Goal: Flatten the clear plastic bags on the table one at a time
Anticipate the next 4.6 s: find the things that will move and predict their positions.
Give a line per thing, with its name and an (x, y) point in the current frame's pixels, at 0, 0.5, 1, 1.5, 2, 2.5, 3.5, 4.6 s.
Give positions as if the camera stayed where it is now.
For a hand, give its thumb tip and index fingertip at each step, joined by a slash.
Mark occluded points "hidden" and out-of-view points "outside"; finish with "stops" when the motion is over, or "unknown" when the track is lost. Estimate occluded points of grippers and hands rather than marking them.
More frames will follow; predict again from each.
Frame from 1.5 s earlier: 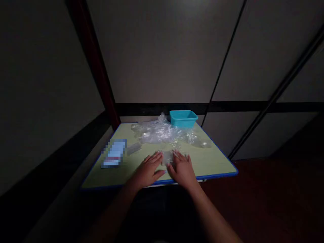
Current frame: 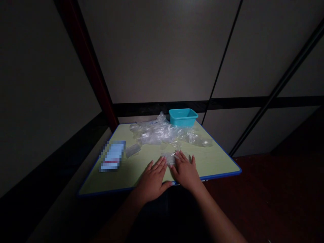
folded clear plastic bag: (170, 159) (170, 159) (171, 159) (174, 159) (173, 160) (175, 159) (177, 158) (172, 160)
left hand: (172, 183)/(170, 163) (169, 173)/(168, 157) (173, 177)/(170, 157) (172, 177)/(173, 160) (171, 177)/(170, 157) (164, 169)/(169, 156) (172, 185)/(169, 155) (165, 164)/(164, 149)
right hand: (172, 165)/(173, 155) (171, 165)/(173, 157) (173, 164)/(173, 155) (178, 162)/(181, 151) (176, 170)/(178, 155) (160, 163)/(163, 153) (162, 163)/(164, 152) (180, 158)/(184, 146)

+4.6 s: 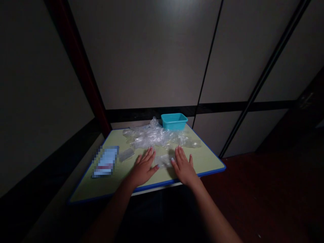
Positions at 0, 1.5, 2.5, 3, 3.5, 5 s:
left hand: (157, 166)/(157, 152) (167, 166)/(166, 155) (157, 166)/(158, 155) (156, 165)/(157, 153) (153, 167)/(157, 155) (169, 170)/(173, 157)
right hand: (172, 160)/(175, 148) (169, 166)/(173, 150) (164, 165)/(168, 154) (166, 165)/(168, 153) (155, 165)/(155, 155) (166, 168)/(171, 153)

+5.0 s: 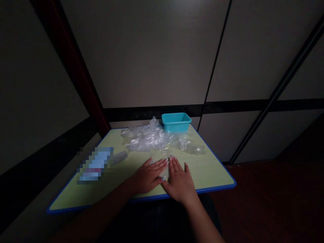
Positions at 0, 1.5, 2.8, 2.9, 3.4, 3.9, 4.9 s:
folded clear plastic bag: (166, 171) (163, 169) (161, 167) stops
left hand: (163, 179)/(170, 164) (154, 180)/(160, 163) (147, 174)/(152, 174) (146, 173)/(151, 174) (145, 170)/(150, 167) (150, 180)/(156, 158) (147, 174)/(155, 166)
right hand: (160, 177)/(169, 158) (171, 174)/(172, 157) (166, 190)/(167, 167) (165, 190)/(168, 167) (165, 190)/(168, 166) (159, 177)/(163, 159) (163, 171)/(169, 158)

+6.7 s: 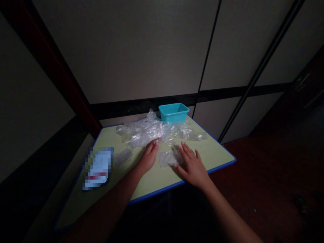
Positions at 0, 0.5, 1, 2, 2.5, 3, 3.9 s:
folded clear plastic bag: (171, 159) (171, 159) (171, 159) (171, 154) (164, 153) (157, 154) (166, 134)
left hand: (156, 142)/(162, 139) (143, 137)/(154, 144) (150, 141)/(157, 147) (152, 141)/(165, 150) (162, 153)/(162, 139) (156, 142)/(157, 149) (166, 119)/(168, 123)
right hand: (176, 165)/(178, 146) (180, 178)/(177, 160) (179, 178)/(177, 160) (171, 164)/(172, 151) (170, 156)/(166, 159) (161, 158)/(163, 159) (176, 140)/(174, 139)

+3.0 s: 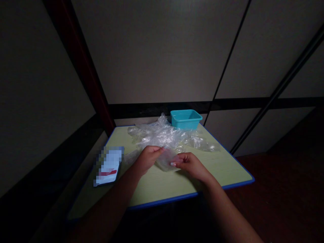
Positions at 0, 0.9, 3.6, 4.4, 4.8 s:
folded clear plastic bag: (167, 160) (179, 142) (183, 120) (184, 125) (185, 125)
left hand: (168, 148)/(167, 155) (182, 126)/(183, 130) (173, 116)/(170, 114) (178, 118)/(175, 116) (178, 118)/(175, 116)
right hand: (172, 165)/(173, 166) (189, 149)/(187, 147) (183, 117)/(184, 117) (185, 120)/(186, 120) (188, 119)/(190, 119)

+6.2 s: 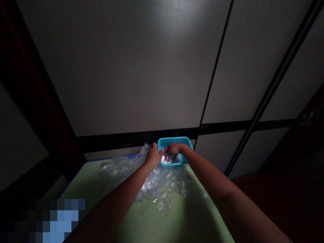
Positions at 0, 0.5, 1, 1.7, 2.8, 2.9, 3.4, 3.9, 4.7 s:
crumpled clear plastic bag: (154, 183) (154, 183) (154, 183) (154, 183) (154, 183) (154, 183) (154, 183) (137, 179) (138, 184)
left hand: (163, 150)/(160, 148) (162, 149)/(160, 148) (163, 149)/(161, 147) (162, 146)/(159, 146) (162, 146)/(162, 146) (160, 144)/(161, 143) (140, 158)/(142, 159) (127, 183)/(129, 178) (123, 178)/(120, 170)
right hand: (166, 156)/(163, 157) (165, 155)/(161, 156) (169, 149)/(165, 150) (165, 151)/(163, 153) (169, 148)/(170, 147) (169, 144)/(170, 143) (151, 167)/(148, 162) (144, 179)/(142, 172) (150, 172)/(147, 163)

